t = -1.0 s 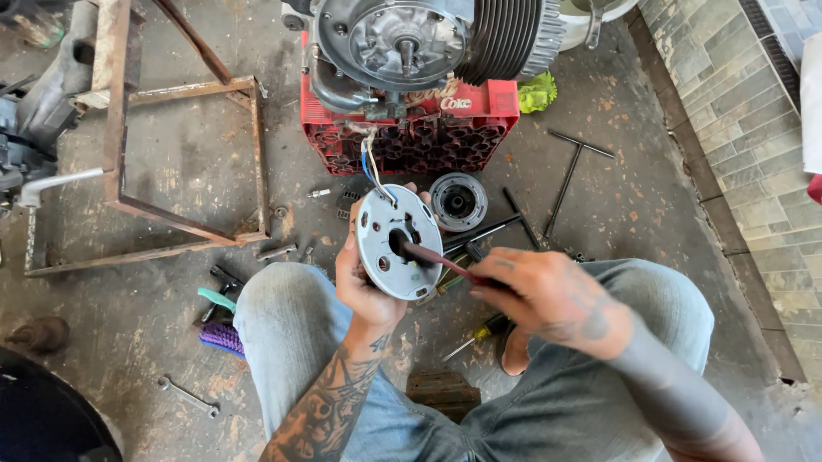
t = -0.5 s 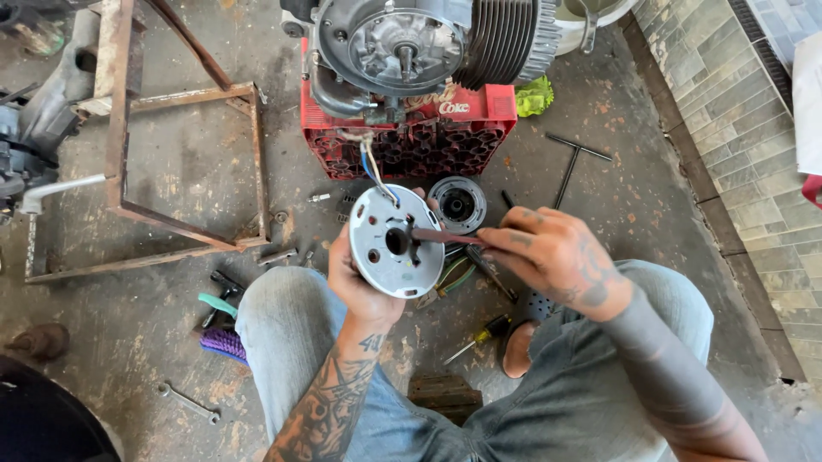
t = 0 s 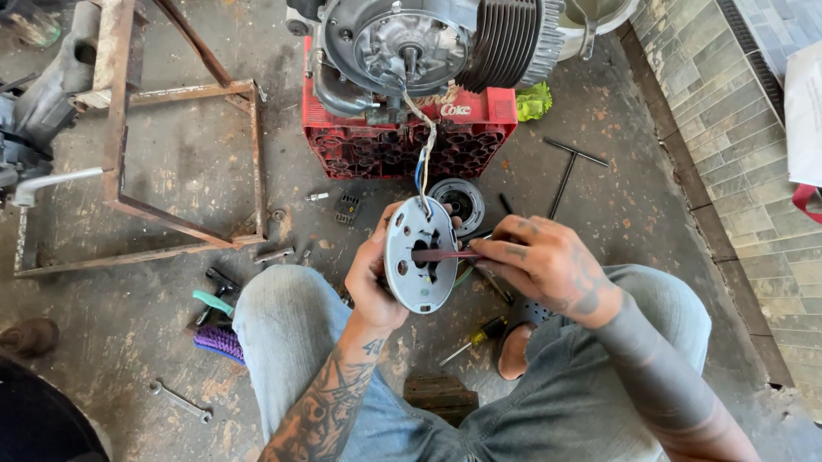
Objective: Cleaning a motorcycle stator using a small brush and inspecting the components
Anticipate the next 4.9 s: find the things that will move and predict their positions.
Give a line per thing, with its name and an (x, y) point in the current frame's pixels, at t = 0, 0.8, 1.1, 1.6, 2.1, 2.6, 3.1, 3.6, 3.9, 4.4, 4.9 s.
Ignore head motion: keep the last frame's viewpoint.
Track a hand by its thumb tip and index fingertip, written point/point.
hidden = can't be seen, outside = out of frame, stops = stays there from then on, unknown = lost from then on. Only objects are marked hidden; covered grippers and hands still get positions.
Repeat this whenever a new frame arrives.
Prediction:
round silver stator plate with wires: (419, 254) (435, 264) (446, 276) (455, 293) (452, 279) (397, 236) (372, 239) (372, 240) (380, 241) (399, 236) (412, 238)
small red-handled brush: (475, 254) (501, 237) (526, 223) (535, 257) (582, 196) (450, 272) (478, 240) (461, 277) (482, 242) (460, 255) (471, 243)
left hand: (377, 234)/(416, 206) (396, 226)/(442, 222) (425, 233)/(462, 239) (443, 244)/(467, 266) (436, 248)/(475, 241) (344, 222)/(387, 190) (315, 228)/(365, 183) (322, 225)/(364, 198) (336, 223)/(371, 210) (354, 217)/(374, 222) (367, 221)/(381, 235)
right hand: (482, 261)/(473, 248) (502, 239)/(498, 229) (514, 225)/(522, 223) (514, 258)/(511, 271) (587, 201)/(590, 178) (454, 286)/(441, 275) (482, 253)/(473, 242) (465, 287)/(456, 283) (485, 252)/(479, 244) (466, 264)/(454, 250) (474, 251)/(466, 242)

